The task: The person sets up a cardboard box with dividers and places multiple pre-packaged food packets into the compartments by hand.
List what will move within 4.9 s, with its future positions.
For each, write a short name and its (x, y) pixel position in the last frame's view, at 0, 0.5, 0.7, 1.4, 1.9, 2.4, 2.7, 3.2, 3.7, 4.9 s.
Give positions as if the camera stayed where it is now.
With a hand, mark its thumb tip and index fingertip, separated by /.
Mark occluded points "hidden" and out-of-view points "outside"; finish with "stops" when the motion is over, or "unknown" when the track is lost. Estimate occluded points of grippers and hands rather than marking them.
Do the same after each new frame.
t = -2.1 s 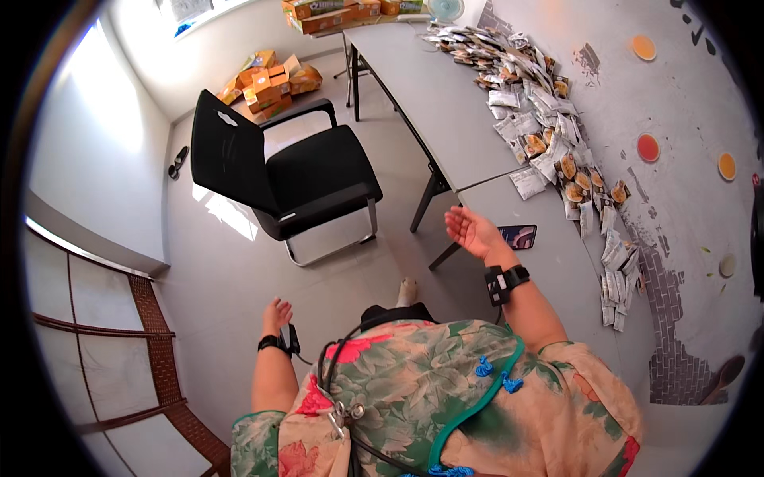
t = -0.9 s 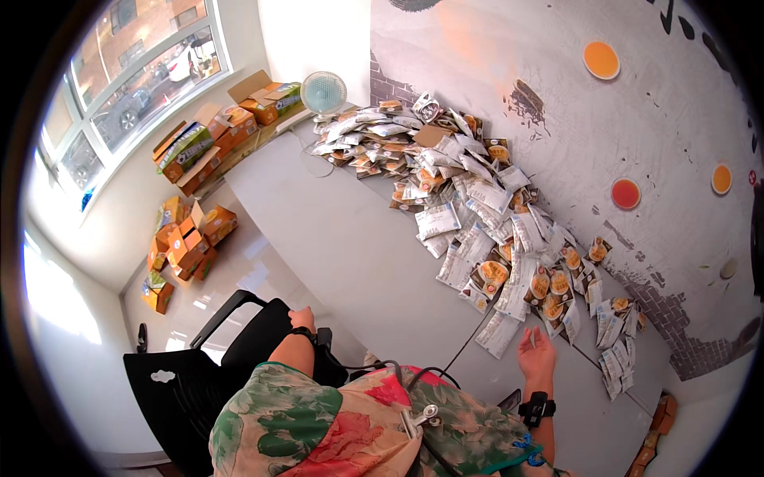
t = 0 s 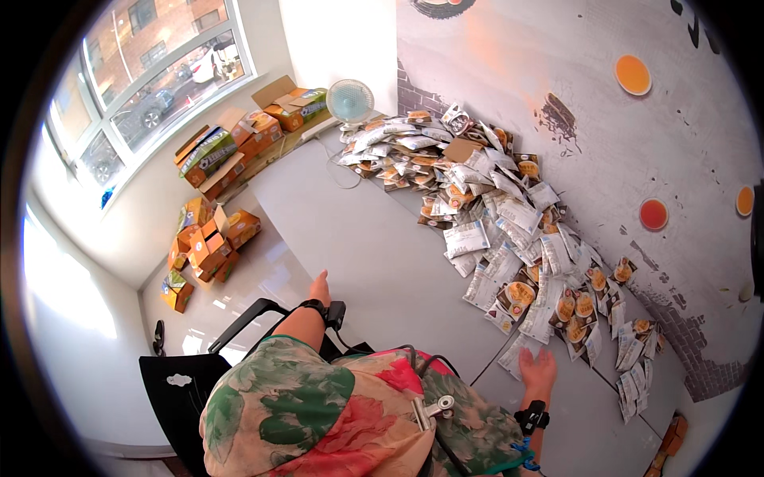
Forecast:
orange and green printed cardboard box: (205, 155) (205, 155) (205, 155) (205, 155) (208, 156) (205, 154) (209, 151) (211, 146) (212, 135) (300, 188)
left hand: (323, 269)/(321, 280) (275, 233)/(266, 243) (230, 203)/(222, 225) (191, 176)/(193, 193) (186, 178)/(193, 182) (186, 179)/(186, 186) (195, 169)/(188, 177) (198, 161)/(196, 163) (196, 154)/(195, 156) (283, 243)/(290, 233)
right hand: (552, 351)/(542, 348) (523, 309)/(515, 305) (491, 284)/(484, 280) (357, 192)/(352, 196) (357, 198)/(353, 202) (351, 194)/(346, 197) (355, 195)/(350, 198) (355, 194)/(351, 198) (354, 189)/(351, 193) (378, 183)/(375, 182)

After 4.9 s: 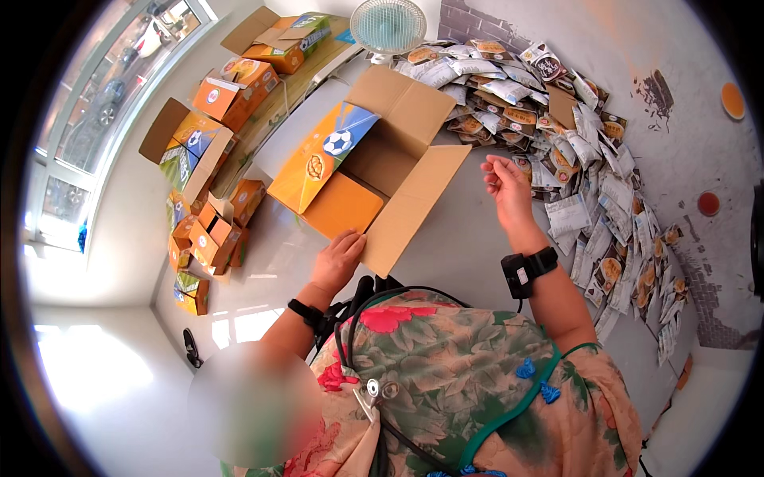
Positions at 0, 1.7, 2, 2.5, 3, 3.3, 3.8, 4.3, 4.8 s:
orange and green printed cardboard box: (364, 171) (351, 198) (348, 188) (351, 187) (352, 194) (349, 197) (342, 198) (345, 195) (349, 191)
brown cardboard cross divider: (561, 106) (561, 106) (561, 106) (561, 106) (561, 106) (564, 106) (567, 106) (568, 107) (565, 76)
left hand: (355, 253)/(364, 238) (303, 249)/(294, 218) (296, 196)/(274, 159) (274, 191)/(266, 170) (271, 198)/(267, 172) (269, 204)/(263, 178) (266, 204)/(261, 179) (270, 201)/(265, 175) (271, 199)/(265, 173)
right hand: (497, 162)/(489, 158) (407, 226)/(398, 212) (409, 226)/(401, 213) (399, 229)/(390, 211) (532, 96)/(539, 92) (552, 96)/(560, 92) (544, 109)/(549, 103) (552, 106)/(555, 102) (586, 90)/(586, 89)

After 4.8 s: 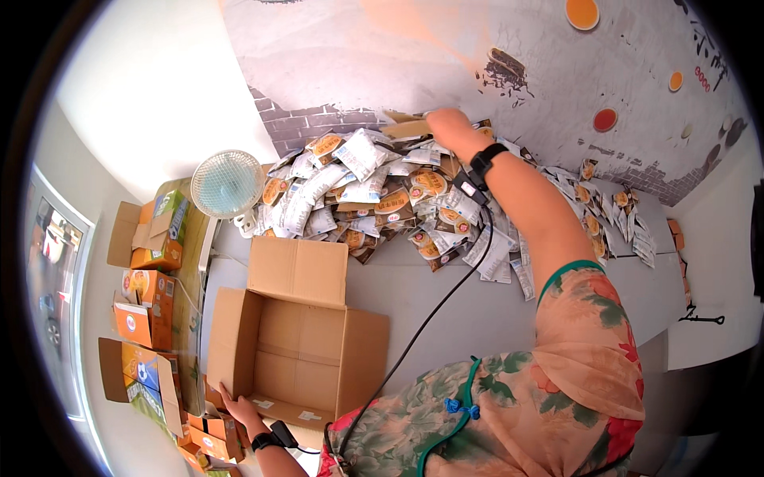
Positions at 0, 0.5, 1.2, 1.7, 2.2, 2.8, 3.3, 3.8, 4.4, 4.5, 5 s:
brown cardboard cross divider: (409, 128) (371, 209) (294, 339) (288, 339) (288, 355) (281, 364) (276, 344) (292, 356) (292, 350) stops
left hand: (240, 400)/(220, 381) (234, 338)/(228, 325) (270, 349)/(263, 334) (264, 352)/(259, 340) (285, 363)/(283, 350) (272, 365)/(280, 354) (255, 356)/(265, 352) (301, 371)/(273, 344) (293, 359)/(287, 346) stops
right hand: (436, 127)/(435, 126) (392, 202)/(379, 196) (317, 320)/(290, 301) (311, 334)/(303, 322) (309, 359)/(300, 343) (317, 360)/(298, 356) (299, 342)/(290, 336) (315, 362)/(306, 354) (323, 358)/(308, 351) (324, 357)/(309, 350) (330, 357)/(316, 348)

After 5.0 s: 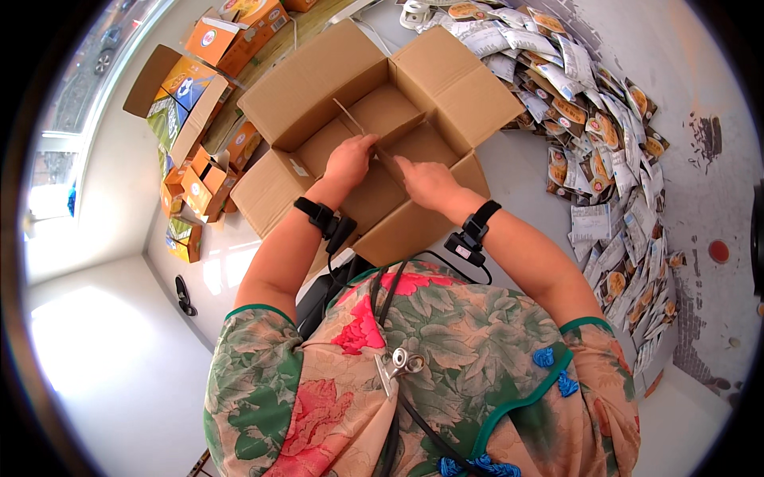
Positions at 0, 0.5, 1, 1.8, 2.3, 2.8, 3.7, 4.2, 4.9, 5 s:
orange and green printed cardboard box: (372, 148) (372, 148) (364, 141) (358, 124) (374, 144) (386, 211) (384, 226) stops
brown cardboard cross divider: (377, 145) (369, 146) (353, 129) stops
walnut milk pouch with white back: (591, 222) (591, 222) (591, 222) (585, 216) (581, 217) (530, 267) (488, 285) (475, 295) (479, 280) (476, 276)
left hand: (370, 150)/(376, 140) (354, 145)/(357, 119) (376, 232)/(375, 192) (360, 198)/(352, 173) (366, 200)/(363, 162) (381, 223)/(387, 207) (480, 269)/(489, 267) (474, 276)/(481, 269) (475, 249)/(474, 254) (472, 245)/(472, 251)
right hand: (410, 178)/(403, 159) (446, 180)/(446, 157) (537, 247)/(538, 237) (590, 220)/(587, 218) (580, 220)/(593, 218) (532, 278)/(544, 265) (512, 305)/(513, 288) (508, 290)/(503, 286) stops

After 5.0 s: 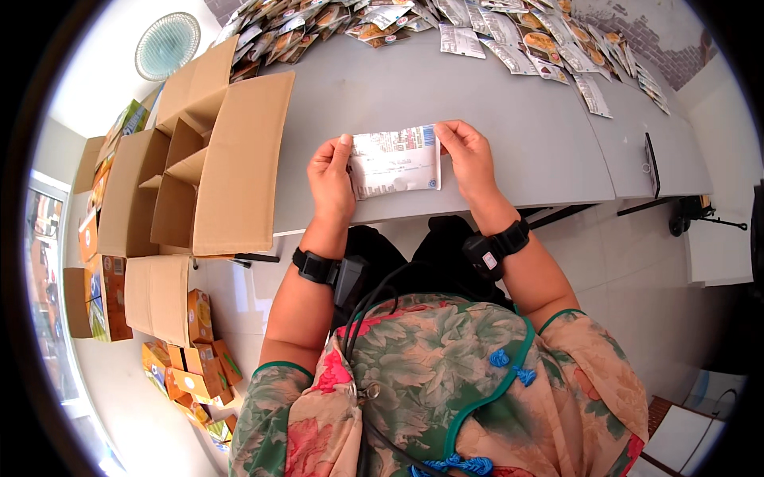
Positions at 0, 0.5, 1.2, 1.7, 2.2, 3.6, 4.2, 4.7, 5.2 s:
walnut milk pouch with white back: (394, 161) (378, 143) (407, 136) (401, 142) (403, 153) (407, 156) (399, 166) (121, 195) (142, 213)
left hand: (344, 136)/(356, 144) (322, 133)/(337, 134) (380, 170)/(392, 144) (360, 147)/(369, 134) (357, 145)/(366, 146) (339, 125)/(354, 119) (398, 169)/(388, 149) (102, 209)/(100, 182) (135, 218)/(131, 203)
right hand: (441, 127)/(433, 134) (423, 153)/(432, 167) (455, 126)/(441, 120) (451, 136)/(449, 123) (450, 133)/(443, 129) (438, 149)/(423, 139) (474, 137)/(436, 128) (460, 145)/(434, 137) (463, 141)/(440, 133)

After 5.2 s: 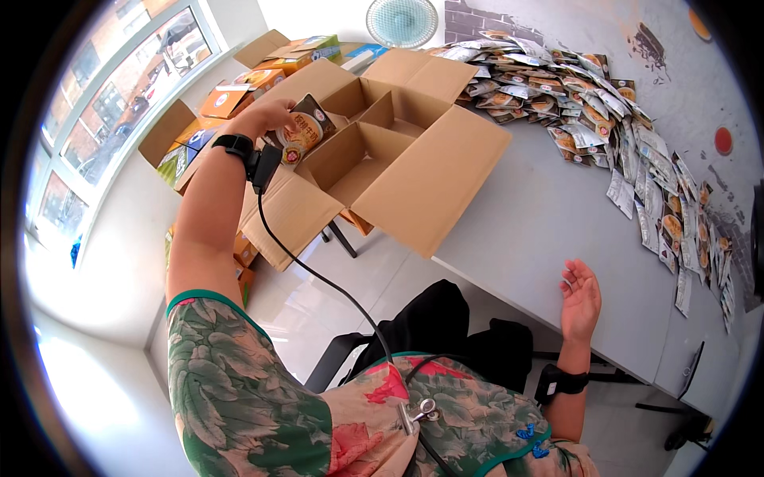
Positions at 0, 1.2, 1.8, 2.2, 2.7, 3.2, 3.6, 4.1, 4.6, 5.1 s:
brown and white chocolate milk pouch: (668, 255) (668, 255) (668, 255) (668, 255) (668, 255) (665, 256) (665, 269) (614, 218) (564, 188) (572, 203)
left hand: (294, 129)/(298, 114) (302, 125)/(305, 117) (560, 70)/(563, 74) (597, 186)/(600, 190) (560, 202)/(569, 206) (559, 202)/(571, 209) (563, 205)/(575, 214) (571, 212)/(583, 222) (554, 193)/(558, 182) (561, 205)/(566, 191)
right hand: (592, 278)/(579, 262) (580, 275)/(569, 263) (577, 275)/(566, 263) (575, 275)/(565, 264) (650, 257)/(645, 255) (657, 257)/(656, 252) (662, 271)/(659, 270) (617, 246)/(606, 236) (575, 217)/(569, 221) (595, 218)/(585, 224)

